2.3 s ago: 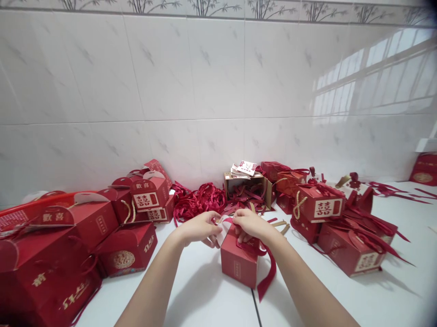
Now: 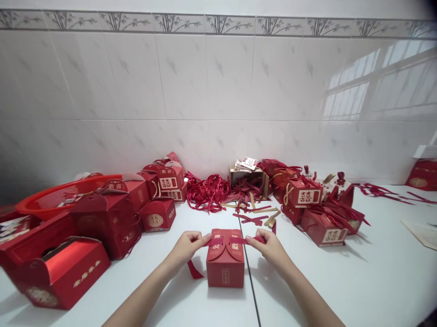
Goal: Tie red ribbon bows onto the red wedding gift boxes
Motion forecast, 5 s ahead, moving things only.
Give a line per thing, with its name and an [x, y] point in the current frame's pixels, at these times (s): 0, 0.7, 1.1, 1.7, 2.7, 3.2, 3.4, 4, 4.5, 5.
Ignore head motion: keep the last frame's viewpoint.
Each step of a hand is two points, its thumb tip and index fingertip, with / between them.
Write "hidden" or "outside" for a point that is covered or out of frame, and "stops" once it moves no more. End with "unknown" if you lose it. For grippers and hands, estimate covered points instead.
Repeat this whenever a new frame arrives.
red satin ribbon: [229, 241] [242, 239] [226, 231] [225, 233] [223, 233] [223, 211] [216, 220] [220, 237] [225, 240] [227, 247]
left hand: [214, 233]/[196, 247] [203, 259]/[200, 280] [180, 219]/[183, 218] [169, 198]/[173, 200] [218, 184]/[215, 201] [223, 209]/[219, 225] [218, 209]/[218, 225] [160, 249]/[160, 252] [203, 240]/[201, 233] [219, 246]/[215, 236]
right hand: [246, 237]/[264, 244] [249, 250]/[250, 274] [274, 226]/[268, 225] [261, 215]/[261, 215] [232, 193]/[230, 192] [232, 205]/[225, 212] [231, 218]/[220, 221] [287, 232]/[293, 247] [252, 230]/[246, 226] [238, 241]/[250, 244]

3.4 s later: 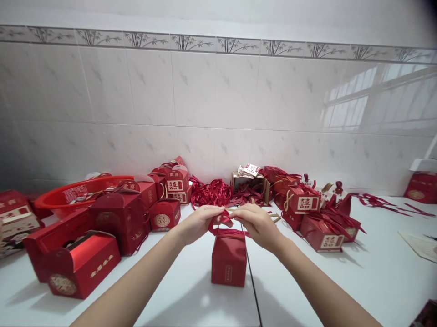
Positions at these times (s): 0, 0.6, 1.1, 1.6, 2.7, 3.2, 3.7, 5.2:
small red gift box with double-happiness label: [229, 260] [229, 254] [228, 254] [230, 263] [231, 282] [234, 282] [236, 283] [235, 278]
red satin ribbon: [225, 218] [225, 236] [230, 238] [232, 245] [230, 249] [236, 250] [236, 256] [233, 258]
left hand: [227, 208]/[227, 222] [171, 244]/[172, 247] [210, 237]/[207, 231] [225, 243]/[220, 234] [223, 252]/[232, 258] [227, 258]/[239, 253] [234, 256]/[237, 261] [214, 251]/[212, 256]
right hand: [238, 216]/[227, 219] [287, 234]/[292, 248] [255, 230]/[249, 227] [242, 240]/[252, 243] [231, 252]/[228, 259] [240, 259]/[240, 257] [241, 264]/[240, 266] [263, 259]/[266, 267]

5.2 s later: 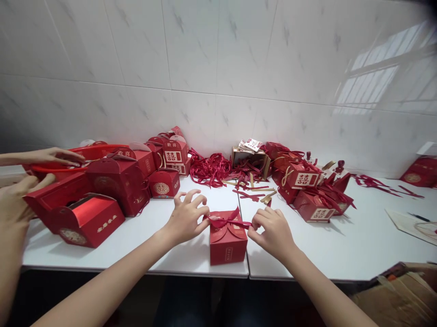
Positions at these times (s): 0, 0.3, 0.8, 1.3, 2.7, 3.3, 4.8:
small red gift box with double-happiness label: [227, 239] [227, 238] [302, 198] [336, 181] [310, 169] stops
red satin ribbon: [226, 223] [228, 222] [313, 184] [345, 168] [316, 157] stops
small red gift box with gold lettering and round emblem: [164, 183] [164, 183] [164, 183] [164, 183] [194, 188] [207, 200] [212, 185]
red satin ribbon: hidden hidden hidden hidden [212, 179] [219, 183] [258, 155]
left hand: [209, 217]/[206, 220] [212, 216]/[209, 224] [208, 218]/[210, 204] [204, 222]/[206, 211] [191, 190]/[193, 182] [202, 194]/[205, 194] [219, 159]/[220, 153]
right hand: [254, 225]/[256, 231] [247, 245]/[245, 212] [305, 209]/[330, 183] [341, 180]/[376, 172] [219, 171]/[218, 174] [222, 179]/[223, 177] [309, 137]/[306, 139]

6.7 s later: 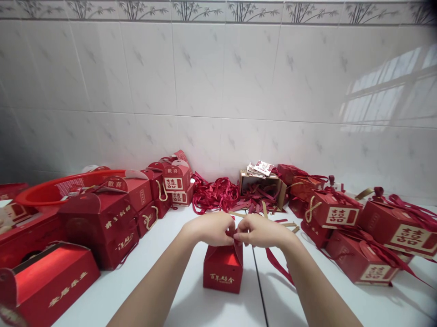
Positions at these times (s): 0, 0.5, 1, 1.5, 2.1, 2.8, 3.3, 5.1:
small red gift box with gold lettering and round emblem: [223, 264] [224, 263] [223, 262] [225, 260] [230, 255] [241, 252] [242, 250] [244, 248]
red satin ribbon: [272, 257] [274, 257] [268, 255] [251, 255] [253, 228] [264, 257] [265, 254] [255, 227]
left hand: [234, 241]/[229, 245] [234, 238]/[235, 240] [236, 234]/[235, 236] [233, 209]/[230, 213] [215, 231]/[219, 231] [226, 226]/[227, 219] [229, 224]/[230, 221] unknown
right hand: [239, 238]/[243, 246] [241, 237]/[251, 246] [243, 234]/[245, 235] [237, 215]/[234, 217] [294, 182]/[297, 174] [236, 222]/[228, 224] [232, 221]/[228, 223] [261, 215]/[257, 217]

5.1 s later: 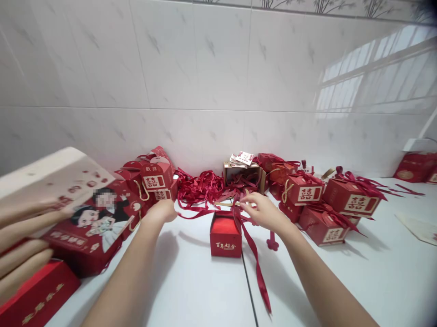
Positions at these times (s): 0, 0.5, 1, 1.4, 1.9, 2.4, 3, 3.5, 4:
small red gift box with gold lettering and round emblem: [226, 235] [223, 253] [222, 276] [222, 277] [221, 276] stops
red satin ribbon: [236, 215] [233, 234] [229, 252] [223, 248] [221, 247] [221, 249] [221, 245] stops
right hand: [240, 204]/[237, 206] [233, 234]/[234, 225] [239, 243]/[248, 257] [236, 247]/[250, 255] [233, 241]/[245, 248] [231, 246]/[247, 249] [253, 237]/[261, 248] [259, 229]/[253, 238] [274, 206]/[268, 203]

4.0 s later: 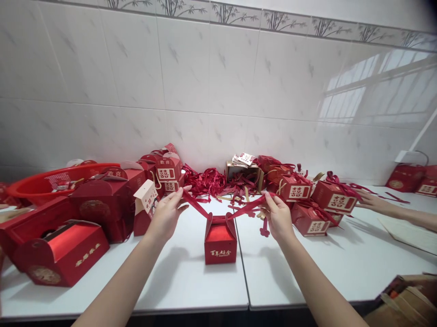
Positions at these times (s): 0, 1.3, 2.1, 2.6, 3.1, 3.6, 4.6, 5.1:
small red gift box with gold lettering and round emblem: [221, 241] [233, 257] [224, 258] [222, 259] [222, 259] [223, 253] [227, 250] [226, 266]
red satin ribbon: [225, 218] [247, 206] [232, 180] [224, 193] [225, 190] [223, 233] [226, 235] [224, 240]
left hand: [184, 187]/[190, 187] [216, 168]/[217, 167] [236, 180]/[223, 157] [221, 188]/[226, 176] [221, 184]/[224, 173] [165, 226]/[169, 218] [206, 232]/[203, 240] [225, 237]/[225, 253]
right hand: [265, 194]/[262, 193] [253, 168]/[252, 167] [236, 181]/[233, 185] [236, 196]/[228, 198] [241, 195]/[231, 191] [291, 230]/[293, 237] [250, 240]/[259, 242] [234, 238]/[231, 244]

